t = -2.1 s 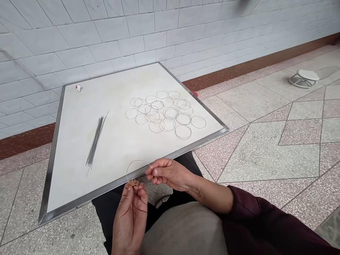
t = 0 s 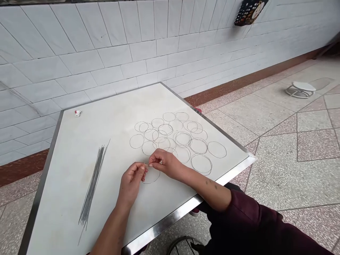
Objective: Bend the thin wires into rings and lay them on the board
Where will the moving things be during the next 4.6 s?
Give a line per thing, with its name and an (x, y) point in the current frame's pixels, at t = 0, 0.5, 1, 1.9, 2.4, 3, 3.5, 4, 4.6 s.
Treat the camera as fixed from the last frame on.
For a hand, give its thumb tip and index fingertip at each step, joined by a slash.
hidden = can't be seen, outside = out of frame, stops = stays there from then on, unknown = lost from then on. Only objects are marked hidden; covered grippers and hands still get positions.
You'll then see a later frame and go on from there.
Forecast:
thin wire loop: (149, 174) (154, 178) (155, 176) (157, 177) (157, 177) (153, 171) (153, 171) (153, 171) (150, 165)
left hand: (145, 165)/(148, 169) (149, 169)/(151, 174) (148, 169)/(146, 174) (151, 174)/(148, 178) (150, 172)/(148, 176) (148, 169)/(146, 171) (149, 171)/(147, 175) (148, 170)/(146, 174) (142, 169)/(141, 172)
right hand: (150, 166)/(151, 166) (152, 168)/(151, 170) (151, 167)/(148, 166) (149, 166)/(152, 168) (150, 166)/(148, 166) (147, 190)/(141, 161) (148, 187)/(141, 163) (148, 187)/(141, 160) (149, 189)/(146, 149)

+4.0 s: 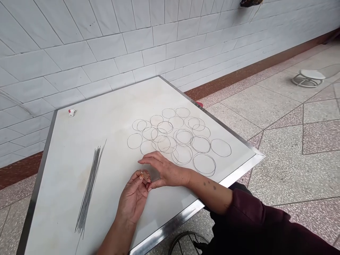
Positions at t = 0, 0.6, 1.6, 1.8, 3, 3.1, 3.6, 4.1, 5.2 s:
thin wire loop: (151, 174) (148, 168) (148, 166) (149, 167) (147, 171) (147, 171) (148, 173) (147, 171) (138, 166)
left hand: (145, 174)/(144, 178) (139, 173)/(138, 176) (137, 170)/(142, 164) (143, 172)/(141, 165) (138, 169)/(138, 171) (138, 170)/(138, 174) (140, 170)/(138, 174) (141, 170)/(138, 172) (129, 160)/(133, 159)
right hand: (147, 191)/(138, 163) (148, 194)/(143, 151) (145, 184)/(142, 150) (143, 183)/(142, 152) (145, 191)/(140, 155) (145, 191)/(140, 155) (145, 192)/(140, 162) (145, 193)/(140, 157) (145, 178)/(143, 159)

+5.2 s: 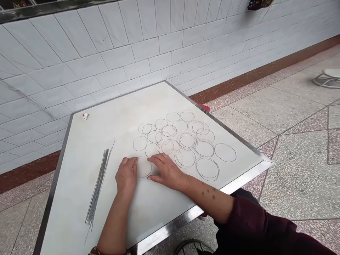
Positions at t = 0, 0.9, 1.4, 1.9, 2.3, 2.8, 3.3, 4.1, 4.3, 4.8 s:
thin wire loop: (142, 167) (143, 167) (144, 167) (145, 167) (146, 169) (147, 172) stops
left hand: (134, 162)/(139, 160) (134, 163)/(138, 164) (135, 163)/(137, 155) (137, 162)/(140, 160) (138, 161)/(139, 158) (140, 163)/(138, 155) (139, 163)/(138, 155) (141, 168)/(139, 156) stops
right hand: (149, 179)/(147, 161) (147, 158)/(145, 155) (145, 157)/(145, 160) (144, 159)/(142, 161) (143, 162)/(140, 161) (143, 164)/(141, 165) (146, 160)/(142, 163) (144, 162)/(141, 166) (143, 163)/(141, 167) (144, 167)/(143, 170)

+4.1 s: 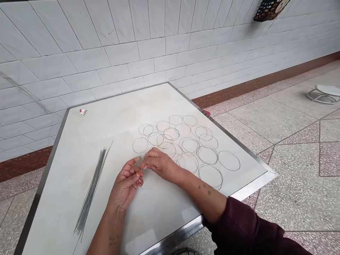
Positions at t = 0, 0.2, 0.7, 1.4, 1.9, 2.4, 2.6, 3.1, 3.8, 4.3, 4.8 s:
thin wire loop: (149, 178) (150, 178) (148, 178) (149, 177) (149, 177) (149, 179) (150, 179) (150, 179) (150, 178) (150, 175) (140, 168)
left hand: (141, 172)/(140, 159) (142, 172)/(140, 159) (144, 171)/(142, 159) (143, 172)/(143, 159) (143, 173)/(142, 159) (143, 175)/(143, 161) (144, 174)/(143, 161) (143, 176)/(143, 160) (141, 173)/(140, 159) (142, 174)/(140, 158) (134, 169)/(129, 156)
right hand: (145, 166)/(142, 171) (145, 168)/(142, 171) (145, 172)/(143, 175) (144, 171)/(144, 174) (144, 172)/(142, 173) (145, 172)/(138, 174) (146, 172)/(136, 175) (144, 173)/(141, 177) (145, 170)/(139, 172) (144, 168)/(142, 168) (142, 173)/(143, 164)

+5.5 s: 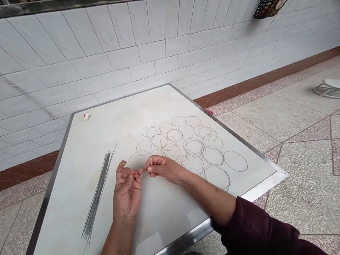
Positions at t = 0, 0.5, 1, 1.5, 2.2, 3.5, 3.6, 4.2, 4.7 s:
thin wire loop: (138, 164) (136, 163) (136, 164) (138, 165) (147, 165) (145, 167) (145, 167) (151, 174) (153, 177)
left hand: (134, 172)/(124, 162) (132, 172)/(121, 164) (131, 171)/(122, 165) (132, 172)/(124, 166) (141, 172)/(136, 163) (142, 171)/(136, 162) (142, 171)/(135, 162) (147, 171)/(137, 159) (147, 172)/(136, 158)
right hand: (146, 170)/(147, 170) (147, 166)/(146, 167) (146, 165)/(144, 167) (147, 164)/(146, 165) (144, 187)/(144, 148) (141, 182)/(142, 153) (140, 184)/(142, 152) (147, 171)/(145, 173) (150, 168)/(150, 169)

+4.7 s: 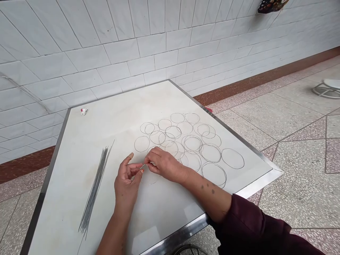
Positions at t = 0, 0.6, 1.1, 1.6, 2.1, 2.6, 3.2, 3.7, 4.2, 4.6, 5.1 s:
thin wire loop: (150, 174) (149, 177) (150, 177) (150, 179) (150, 178) (149, 178) (144, 169) (138, 172) (148, 223) (147, 253) outside
left hand: (144, 168)/(133, 154) (141, 168)/(135, 156) (143, 167)/(133, 156) (142, 170)/(134, 157) (140, 168)/(136, 158) (140, 168)/(135, 158) (133, 166)/(130, 155) (127, 165)/(131, 154) (146, 218)/(145, 188) (140, 254)/(144, 209) outside/(158, 234)
right hand: (148, 164)/(147, 166) (147, 166)/(145, 168) (147, 166)/(145, 169) (147, 168)/(143, 171) (148, 165)/(144, 169) (148, 164)/(144, 167) (151, 158)/(146, 158) (149, 161)/(145, 160) (162, 201)/(158, 204) (163, 226)/(158, 235) (158, 253)/outside

